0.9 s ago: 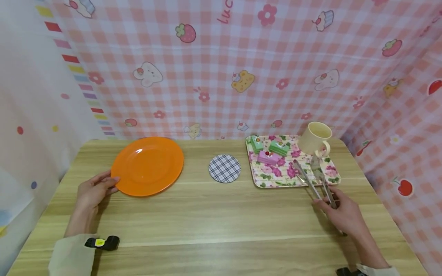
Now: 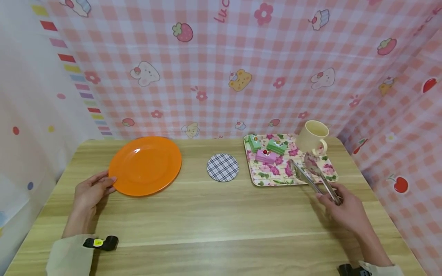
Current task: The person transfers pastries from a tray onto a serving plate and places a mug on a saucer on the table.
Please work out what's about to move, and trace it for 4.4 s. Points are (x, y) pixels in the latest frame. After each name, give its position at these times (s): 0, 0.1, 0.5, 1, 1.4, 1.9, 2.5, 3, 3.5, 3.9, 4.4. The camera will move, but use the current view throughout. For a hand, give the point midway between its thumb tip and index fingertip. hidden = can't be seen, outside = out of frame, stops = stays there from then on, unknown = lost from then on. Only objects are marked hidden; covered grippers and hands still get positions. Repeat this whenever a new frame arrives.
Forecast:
metal tongs: (317, 179) (317, 178) (312, 177) (302, 177) (294, 172) (288, 169) (285, 169) (283, 169) (279, 168) (274, 167) (261, 166)
pink cake slice: (267, 156) (267, 156) (267, 156) (267, 156) (267, 156) (265, 156) (259, 157) (257, 158) (254, 155) (249, 153) (235, 153)
right hand: (315, 186) (315, 186) (312, 184) (301, 183) (295, 179) (290, 175) (288, 179) (285, 178) (283, 177) (277, 176) (264, 175)

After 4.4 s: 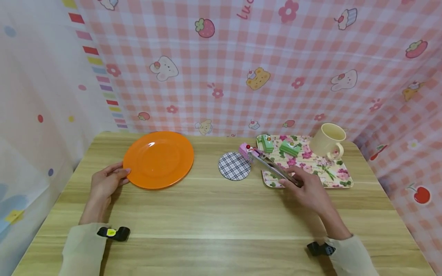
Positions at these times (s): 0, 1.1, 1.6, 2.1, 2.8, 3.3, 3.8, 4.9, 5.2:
metal tongs: (275, 166) (246, 168) (227, 167) (208, 165) (190, 162) (180, 155) (173, 151) (175, 153) (178, 154)
pink cake slice: (248, 152) (218, 156) (200, 156) (182, 155) (166, 154) (159, 149) (153, 145) stops
right hand: (277, 176) (249, 178) (232, 177) (216, 174) (199, 170) (190, 164) (182, 158) (184, 162) (188, 163)

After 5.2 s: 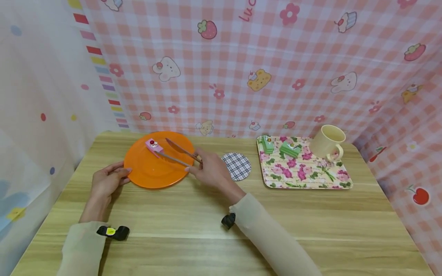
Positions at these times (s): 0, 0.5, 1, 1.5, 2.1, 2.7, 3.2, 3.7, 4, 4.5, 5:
metal tongs: (180, 154) (190, 156) (197, 159) (209, 157) (224, 157) (237, 156) (249, 156) (259, 158) (265, 159) (278, 162) (294, 162)
right hand: (189, 163) (201, 166) (207, 169) (219, 166) (233, 165) (244, 166) (254, 166) (264, 167) (269, 167) (282, 169) (297, 169)

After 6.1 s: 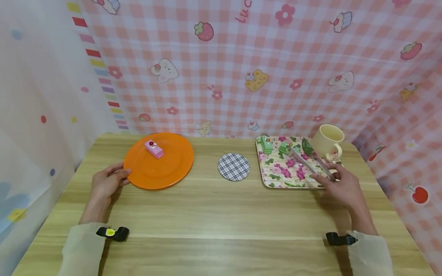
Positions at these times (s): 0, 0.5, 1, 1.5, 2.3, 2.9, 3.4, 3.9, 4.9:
metal tongs: (314, 162) (307, 163) (306, 164) (305, 164) (300, 159) (289, 161) (277, 165) (273, 166) (240, 167)
green cake slice: (287, 150) (287, 150) (284, 149) (283, 149) (277, 142) (263, 144) (251, 153) (246, 155) (213, 156)
right hand: (313, 169) (308, 170) (305, 171) (305, 171) (303, 170) (292, 172) (281, 176) (277, 177) (246, 178)

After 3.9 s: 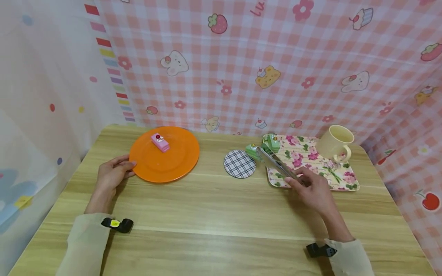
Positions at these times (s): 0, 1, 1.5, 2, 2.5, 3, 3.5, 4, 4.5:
metal tongs: (280, 165) (247, 165) (232, 160) (219, 155) (208, 148) (200, 145) (192, 145) (195, 152) (201, 151)
green cake slice: (254, 153) (221, 152) (206, 148) (195, 145) (184, 139) (177, 136) (173, 138) (176, 144) (177, 145)
right hand: (284, 177) (252, 176) (237, 172) (226, 167) (216, 160) (207, 156) (202, 156) (205, 161) (210, 162)

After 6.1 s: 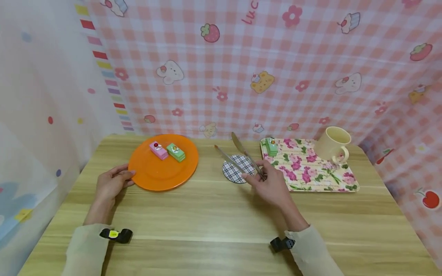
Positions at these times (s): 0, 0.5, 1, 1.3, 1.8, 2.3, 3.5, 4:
metal tongs: (240, 158) (257, 153) (268, 151) (275, 150) (280, 153) (281, 156) (282, 156) (272, 156)
green cake slice: (271, 146) (271, 146) (271, 146) (271, 146) (271, 146) (271, 146) (269, 144) (257, 144)
right hand: (246, 168) (262, 164) (268, 161) (274, 161) (278, 164) (279, 168) (282, 168) (272, 169)

